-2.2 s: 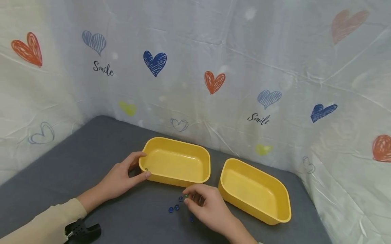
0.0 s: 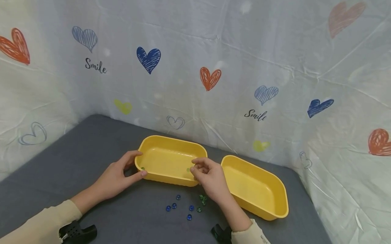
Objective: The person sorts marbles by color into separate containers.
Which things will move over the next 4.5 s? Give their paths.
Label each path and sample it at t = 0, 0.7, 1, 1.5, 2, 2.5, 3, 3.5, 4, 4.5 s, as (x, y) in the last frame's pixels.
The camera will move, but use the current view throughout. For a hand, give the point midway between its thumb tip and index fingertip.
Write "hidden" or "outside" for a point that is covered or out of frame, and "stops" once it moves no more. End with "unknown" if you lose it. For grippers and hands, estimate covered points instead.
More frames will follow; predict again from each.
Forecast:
green glass marble: (191, 169) (167, 173) (167, 173) hidden hidden hidden hidden hidden hidden hidden
right hand: (190, 166) (190, 167) (190, 167) (190, 169) (194, 175) (200, 192) (198, 209) (196, 211) (198, 209) (197, 207)

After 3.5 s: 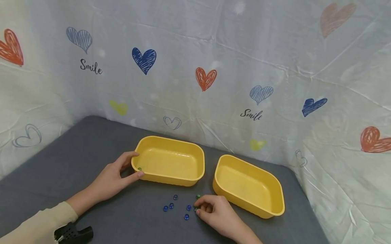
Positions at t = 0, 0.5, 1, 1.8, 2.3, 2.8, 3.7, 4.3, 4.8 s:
green glass marble: (196, 209) (197, 208) (197, 205) (195, 188) (191, 170) (182, 164) hidden hidden hidden
right hand: (193, 211) (195, 209) (194, 207) (193, 190) (188, 171) (180, 165) stops

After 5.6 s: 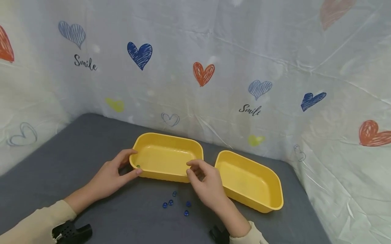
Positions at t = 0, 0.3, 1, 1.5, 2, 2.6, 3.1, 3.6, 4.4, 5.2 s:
green glass marble: (199, 197) (199, 197) (199, 197) (199, 198) (199, 199) (199, 201) (198, 200) (198, 195) (191, 169) (185, 160)
right hand: (185, 169) (191, 174) (199, 190) (196, 199) (195, 201) (195, 203) (195, 202) (194, 196) (187, 171) (182, 160)

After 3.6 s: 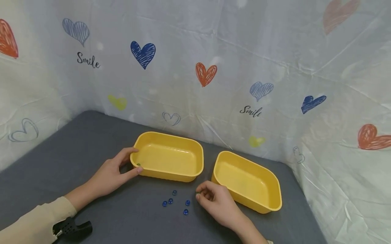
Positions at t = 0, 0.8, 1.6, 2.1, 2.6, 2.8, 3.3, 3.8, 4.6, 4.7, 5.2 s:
green glass marble: (198, 194) (192, 169) (186, 159) (187, 159) (185, 161) (180, 170) hidden hidden hidden hidden hidden
right hand: (194, 195) (188, 170) (183, 160) (183, 160) (182, 160) (182, 161) (182, 162) (183, 162) (182, 170) (182, 171) (185, 175)

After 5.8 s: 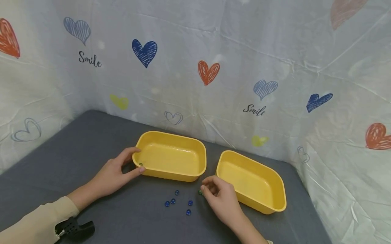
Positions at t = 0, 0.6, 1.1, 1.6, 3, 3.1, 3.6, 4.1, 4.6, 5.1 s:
green glass marble: hidden (204, 193) (204, 193) (203, 193) (200, 176) (200, 172) (195, 159) (186, 155) (186, 156) (181, 169)
right hand: (199, 186) (200, 194) (201, 197) (200, 196) (198, 178) (198, 174) (192, 159) (184, 155) stops

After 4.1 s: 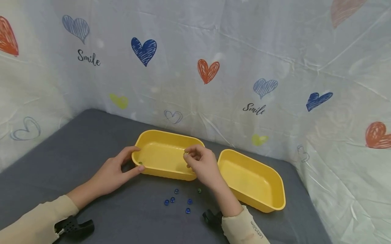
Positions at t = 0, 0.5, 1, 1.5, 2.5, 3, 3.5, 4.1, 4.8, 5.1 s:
green glass marble: (186, 155) (185, 155) (180, 168) hidden hidden hidden hidden hidden hidden hidden
right hand: (183, 154) (183, 156) (183, 157) (183, 157) (187, 164) (190, 173) (198, 183) (196, 190) (195, 194) (195, 194)

